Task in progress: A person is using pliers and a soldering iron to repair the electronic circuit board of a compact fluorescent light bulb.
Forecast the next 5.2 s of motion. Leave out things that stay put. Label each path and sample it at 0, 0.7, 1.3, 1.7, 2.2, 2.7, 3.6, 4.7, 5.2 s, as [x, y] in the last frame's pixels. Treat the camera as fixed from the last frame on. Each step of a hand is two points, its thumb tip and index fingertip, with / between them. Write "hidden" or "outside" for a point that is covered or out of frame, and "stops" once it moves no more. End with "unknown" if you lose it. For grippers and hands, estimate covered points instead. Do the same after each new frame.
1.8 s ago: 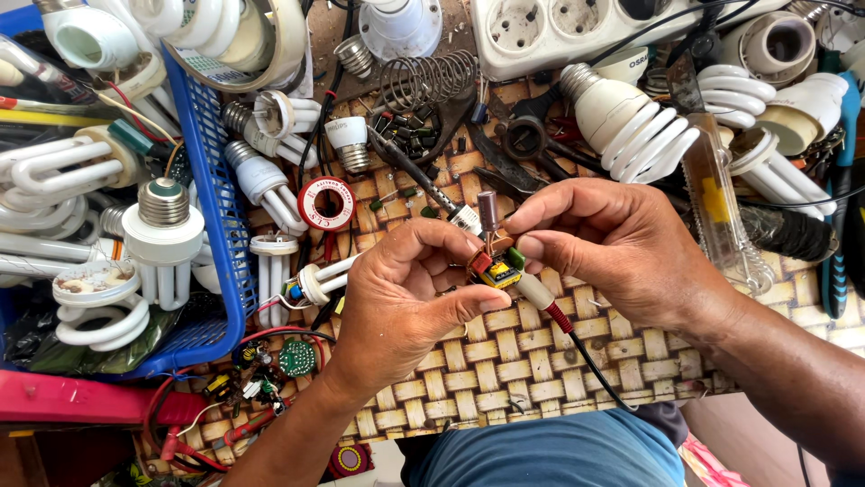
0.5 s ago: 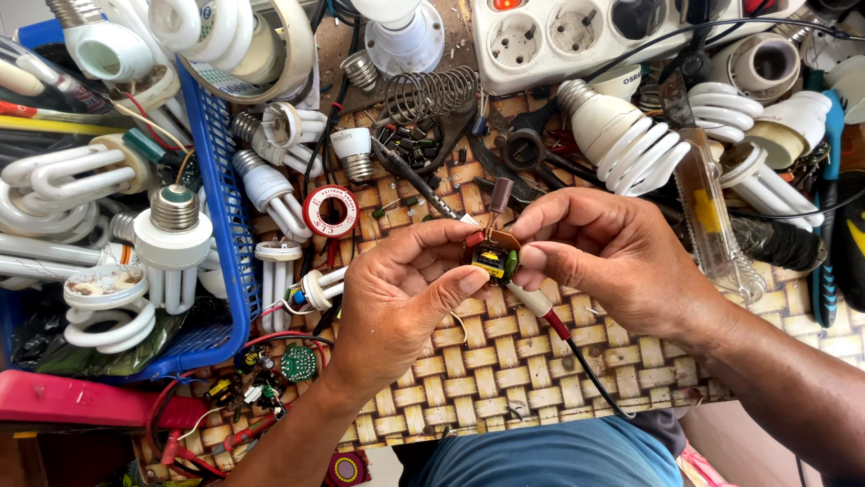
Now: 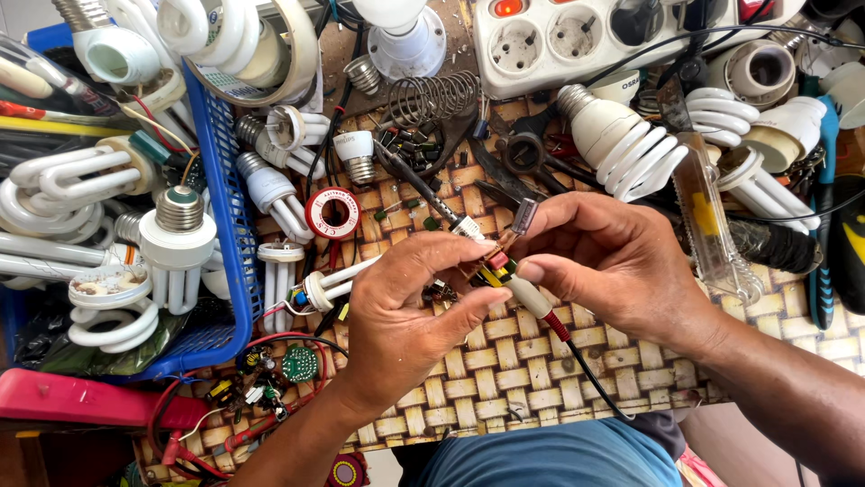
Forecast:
small round circuit board with capacitor: [495, 266] [497, 276] [500, 266] [497, 265] [490, 261] [488, 265] [467, 259] stops
left hand: [507, 299]/[486, 250] [512, 305]/[487, 263] [495, 302]/[485, 237] [501, 308]/[484, 231] [474, 287]/[479, 224] [463, 267]/[483, 232] [454, 281]/[463, 227] [441, 255]/[461, 227] [443, 260]/[457, 233]
right hand: [524, 270]/[523, 246] [520, 267]/[521, 250] [523, 248]/[533, 254] [524, 252]/[530, 252] [527, 249]/[518, 253] [525, 252]/[528, 260] [522, 261]/[507, 244] [514, 274]/[491, 263] [512, 270]/[491, 254]

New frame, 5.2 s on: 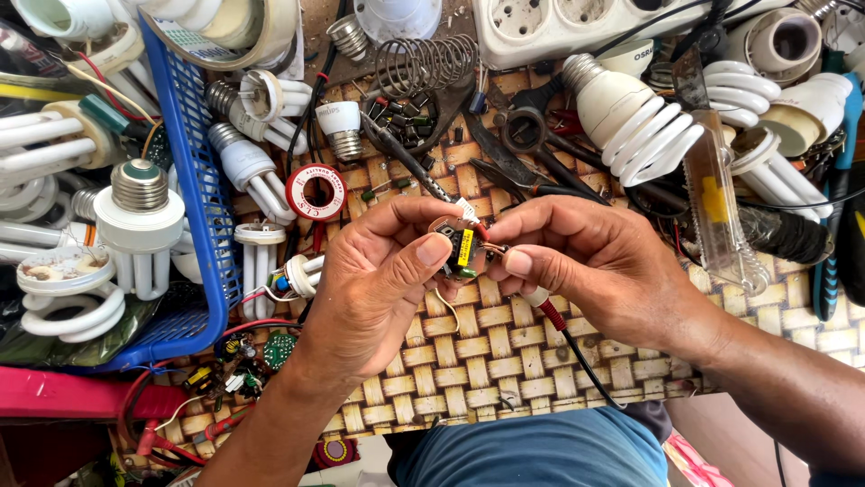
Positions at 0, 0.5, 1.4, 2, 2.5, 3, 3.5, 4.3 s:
small round circuit board with capacitor: [459, 248] [462, 250] [473, 251] [473, 246] [472, 245] [422, 226] [392, 213] [300, 226]
soldering iron: [464, 210] [464, 210] [464, 210] [464, 210] [464, 210] [464, 210] [464, 218] [538, 178]
left hand: [439, 247]/[455, 217] [437, 251]/[453, 223] [462, 272]/[455, 226] [464, 269]/[455, 219] [467, 268]/[451, 218] [419, 251]/[395, 198] [391, 243]/[369, 188] [269, 263]/[262, 205]
right hand: [514, 258]/[491, 239] [513, 261]/[496, 250] [517, 251]/[505, 233] [520, 242]/[514, 214] [530, 227]/[537, 195] [502, 251]/[512, 246] [481, 267]/[499, 248] [565, 243]/[565, 182]

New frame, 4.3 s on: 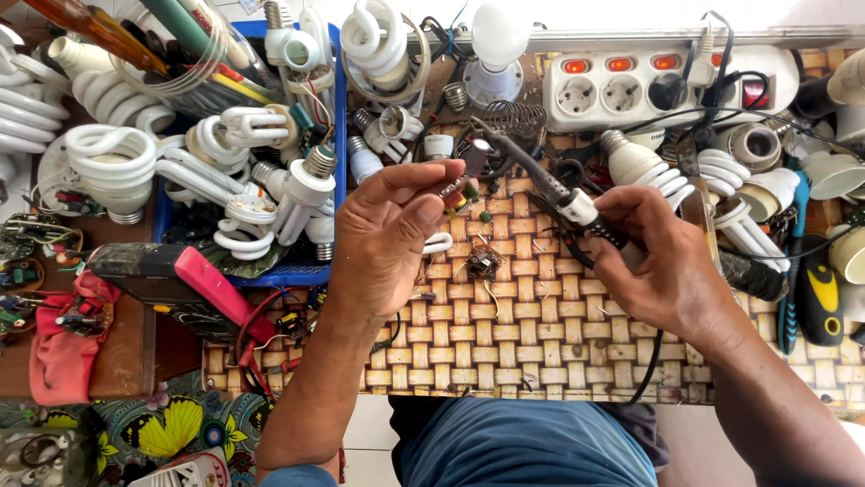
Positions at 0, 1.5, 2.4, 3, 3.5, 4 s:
small round circuit board with capacitor: [457, 188] [438, 184] [441, 190] [444, 199] stops
soldering iron: [578, 207] [594, 224] [585, 225] [588, 231] stops
left hand: [435, 205]/[437, 174] [471, 199]/[432, 165] [481, 212]/[424, 177] [483, 221]/[427, 188] [485, 227]/[429, 199] [486, 228]/[429, 197]
right hand: [595, 247]/[600, 206] [591, 234]/[596, 215] [579, 240]/[595, 220] [582, 243]/[596, 221] stops

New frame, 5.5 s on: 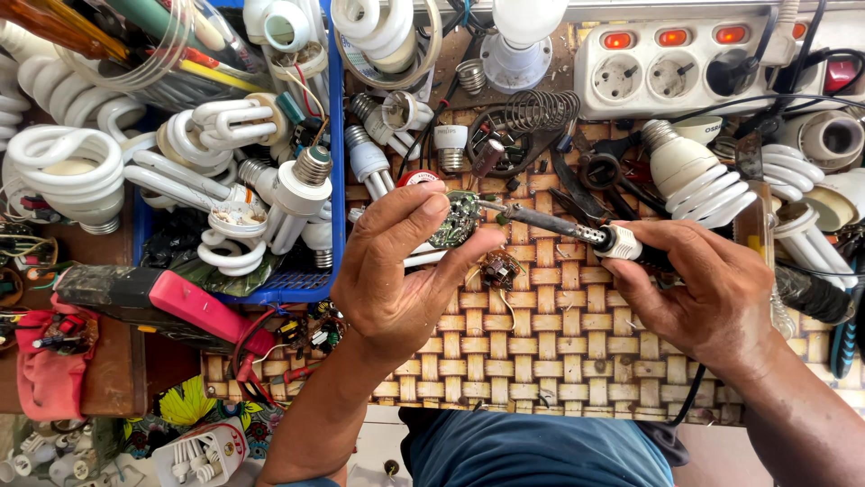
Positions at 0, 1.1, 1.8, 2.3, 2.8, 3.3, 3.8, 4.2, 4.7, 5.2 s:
small round circuit board with capacitor: [456, 218] [456, 207] [546, 264] [545, 262] [546, 258] [544, 256] [523, 229] [466, 190] [465, 189] [470, 194]
soldering iron: [619, 242] [631, 237] [657, 233] [643, 239] [642, 246] [634, 247] [634, 237] [632, 249] [627, 241] [627, 242]
left hand: [498, 239]/[436, 211] [493, 225]/[451, 194] [563, 300]/[554, 239] [556, 292]/[547, 235] [551, 290]/[543, 228] [551, 281]/[545, 231] [527, 260]/[517, 201] [461, 216]/[454, 163] [464, 218]/[453, 167] [470, 220]/[443, 175]
right hand: [613, 260]/[630, 231] [622, 250]/[643, 219] [625, 263]/[627, 242] [622, 277]/[615, 253] [619, 283]/[616, 267] [607, 288]/[605, 277] [629, 265]/[608, 239] [624, 264]/[640, 234] [619, 254]/[636, 231] [614, 261]/[632, 232]

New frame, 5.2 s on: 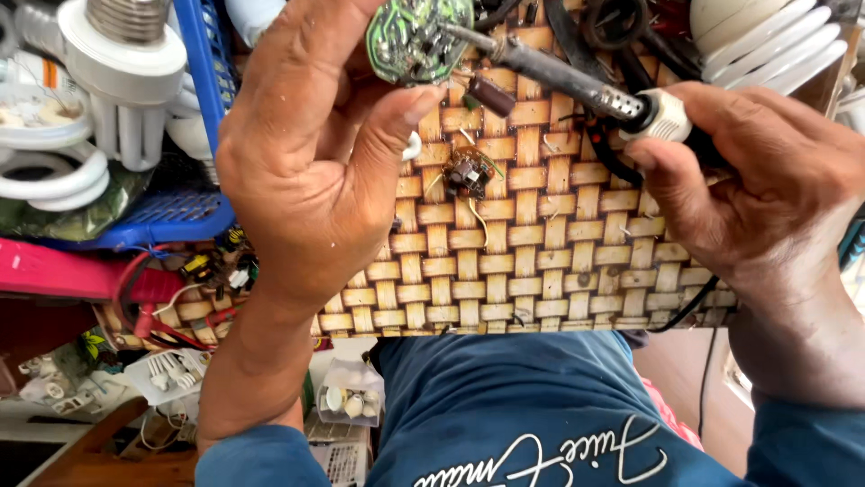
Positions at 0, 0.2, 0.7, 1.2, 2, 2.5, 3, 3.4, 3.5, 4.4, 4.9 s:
small round circuit board with capacitor: [419, 37] [418, 32] [417, 18] [424, 14] [404, 20] [398, 17] [402, 14] [409, 20] [412, 20] [416, 22] [424, 24]
soldering iron: [657, 118] [664, 113] [660, 112] [655, 114] [666, 114] [663, 115] [667, 115] [666, 113] [669, 110] [680, 112] [677, 115]
left hand: [422, 89]/outside [419, 83]/outside [420, 78]/outside [422, 66]/outside [415, 81]/outside [404, 76]/outside [401, 75]/outside [404, 78]/outside [408, 77]/outside [422, 86]/outside [422, 83]/outside
right hand: [638, 149]/[661, 102] [644, 140]/[668, 102] [643, 139]/[673, 97] [640, 127]/[663, 99] [653, 132]/[673, 101] [653, 137]/[671, 99] [650, 133]/[681, 94] [646, 131]/[685, 92] [642, 129]/[684, 85] [656, 129]/[689, 91] [654, 131]/[691, 85]

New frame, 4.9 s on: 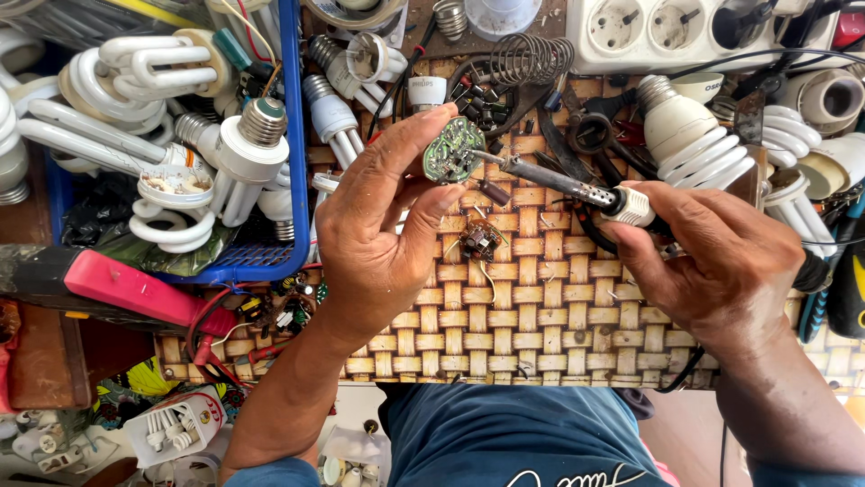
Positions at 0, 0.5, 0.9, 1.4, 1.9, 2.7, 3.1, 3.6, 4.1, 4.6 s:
small round circuit board with capacitor: [453, 150] [447, 147] [443, 143] [439, 143] [439, 143] [438, 141] [440, 144] stops
left hand: [449, 182]/[438, 124] [439, 176]/[439, 116] [439, 178]/[427, 108] [437, 177]/[424, 105] [436, 176]/[428, 109] [435, 172]/[425, 112] [438, 175]/[429, 122] [447, 180]/[430, 116] [450, 175]/[430, 112] [444, 174]/[437, 114]

